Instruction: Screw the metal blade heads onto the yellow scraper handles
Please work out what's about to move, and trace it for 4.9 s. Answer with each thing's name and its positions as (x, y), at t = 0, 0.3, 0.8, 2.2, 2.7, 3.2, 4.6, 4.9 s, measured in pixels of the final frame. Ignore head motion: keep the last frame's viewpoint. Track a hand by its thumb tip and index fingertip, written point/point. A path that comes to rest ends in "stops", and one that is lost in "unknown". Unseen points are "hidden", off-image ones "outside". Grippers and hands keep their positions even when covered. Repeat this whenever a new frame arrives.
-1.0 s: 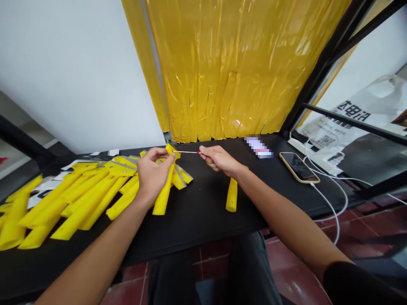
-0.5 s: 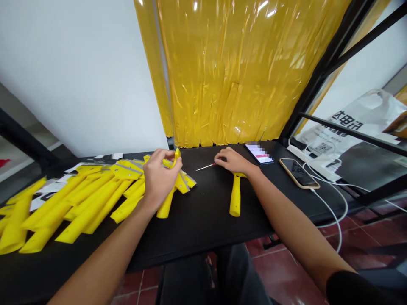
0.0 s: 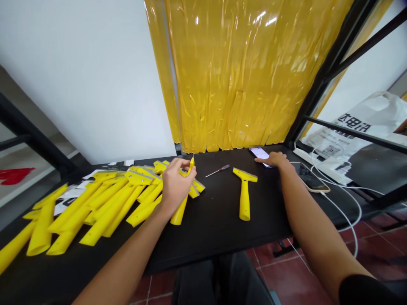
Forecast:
yellow scraper: (184, 195) (184, 194) (184, 196) (205, 184) (199, 180) (204, 173) stops
yellow scraper: (245, 194) (245, 194) (245, 194) (251, 177) (222, 166) hidden (224, 190) (217, 187)
small screwdriver: (219, 170) (219, 170) (219, 170) (219, 170) (219, 170) (211, 156) (246, 150) (245, 149)
left hand: (192, 167)/(191, 168) (192, 167)/(191, 168) (193, 168)/(192, 169) (215, 171)/(201, 153) (209, 160)/(201, 156) unknown

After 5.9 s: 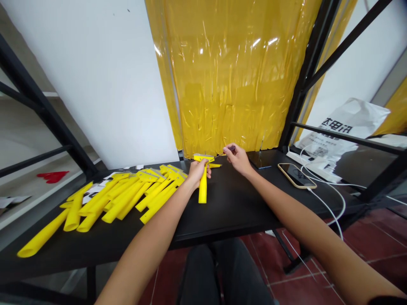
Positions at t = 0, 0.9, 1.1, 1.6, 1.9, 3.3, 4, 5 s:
yellow scraper: (203, 180) (208, 185) (210, 187) (209, 188) (209, 188) (214, 188) (212, 188) (210, 189)
small screwdriver: (229, 149) (223, 155) (223, 158) (224, 159) (224, 159) (222, 165) (223, 165) (225, 160)
left hand: (210, 161)/(208, 163) (214, 166)/(215, 168) (218, 171)/(220, 172) (220, 173)/(221, 174) (219, 172)/(219, 173) (222, 171)/(225, 171) stops
right hand: (224, 149)/(225, 152) (221, 152)/(224, 147) (221, 158)/(219, 155) (223, 151)/(220, 156) (226, 149)/(224, 156) (225, 148)/(223, 151) (225, 147)/(223, 151) (222, 151)/(225, 149)

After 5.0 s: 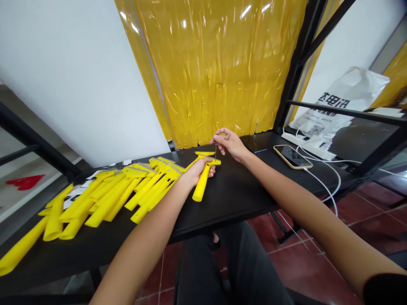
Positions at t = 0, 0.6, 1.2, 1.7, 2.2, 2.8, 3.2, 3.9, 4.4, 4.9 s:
left hand: (213, 161)/(216, 162) (213, 162)/(220, 162) (217, 162)/(218, 160) (216, 162)/(217, 161) (220, 166)/(223, 168) (217, 165)/(220, 162) stops
right hand: (213, 137)/(216, 135) (219, 130)/(216, 134) (219, 131)/(215, 134) (215, 135)/(211, 134) (216, 140)/(211, 143) (216, 133)/(215, 136) (215, 133)/(213, 137) (215, 134)/(210, 137) (213, 136)/(209, 138) (215, 133)/(211, 137)

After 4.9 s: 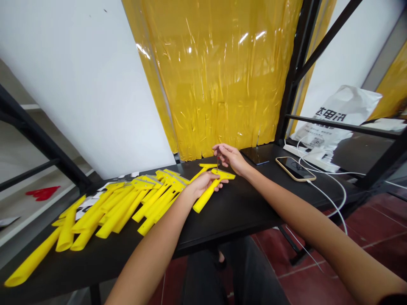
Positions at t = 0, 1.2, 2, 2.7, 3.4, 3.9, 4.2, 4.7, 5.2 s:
yellow scraper: (199, 173) (199, 173) (199, 173) (199, 173) (199, 173) (199, 173) (199, 173) (199, 173) (192, 183)
yellow scraper: (209, 191) (209, 191) (204, 173) (201, 177) (197, 177) (197, 175) (197, 177) (191, 171) (191, 173)
flat metal blade: hidden hidden (217, 161) (217, 172) (228, 166) (228, 169) stops
small yellow clamp plate: hidden hidden (213, 162) (213, 171) (208, 172) (211, 170) (226, 155) (233, 166) (232, 166)
left hand: (221, 177)/(224, 176) (220, 177)/(226, 176) (213, 168)/(217, 163) (208, 176)/(213, 168) (201, 175)/(207, 169) (206, 171)/(213, 164) (203, 174)/(208, 166) (199, 167)/(199, 164) unknown
right hand: (219, 147)/(215, 151) (217, 149)/(214, 150) (223, 155)/(221, 150) (219, 182)/(210, 162) (221, 173)/(219, 163) (211, 172)/(210, 163) (229, 155)/(229, 157) (228, 161)/(228, 160) (204, 180)/(192, 178)

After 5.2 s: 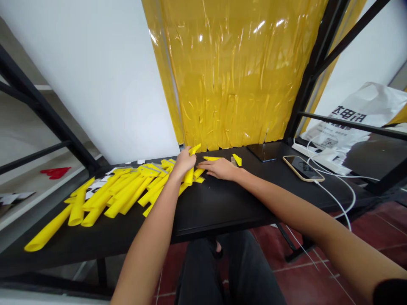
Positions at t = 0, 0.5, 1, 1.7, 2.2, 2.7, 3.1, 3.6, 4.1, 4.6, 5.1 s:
yellow scraper: (200, 171) (224, 144) (217, 155) (193, 165) (198, 169) (196, 171) (196, 174) (196, 176) (197, 177) (199, 175) (201, 176)
yellow scraper: (195, 162) (193, 165) (201, 176) (211, 183) stops
small screwdriver: hidden hidden hidden (246, 134) (227, 145) (225, 147) stops
right hand: (208, 172)/(197, 168) (220, 151)/(213, 145) (217, 161)/(206, 158) (242, 133)/(238, 129) (230, 140)/(226, 145) (228, 142)/(225, 146) (223, 145)/(225, 140) (223, 143)/(217, 145) (226, 140)/(225, 141) (229, 137)/(226, 140) (227, 139)/(222, 142)

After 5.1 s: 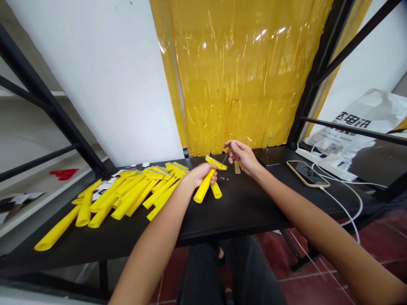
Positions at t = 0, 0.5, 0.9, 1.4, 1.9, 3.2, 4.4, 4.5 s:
left hand: (218, 168)/(218, 168) (218, 169)/(217, 170) (217, 169)/(217, 169) (218, 168)/(217, 168) (218, 167)/(216, 166) (221, 165)/(221, 165) (224, 168)/(226, 169) (225, 169)/(227, 170)

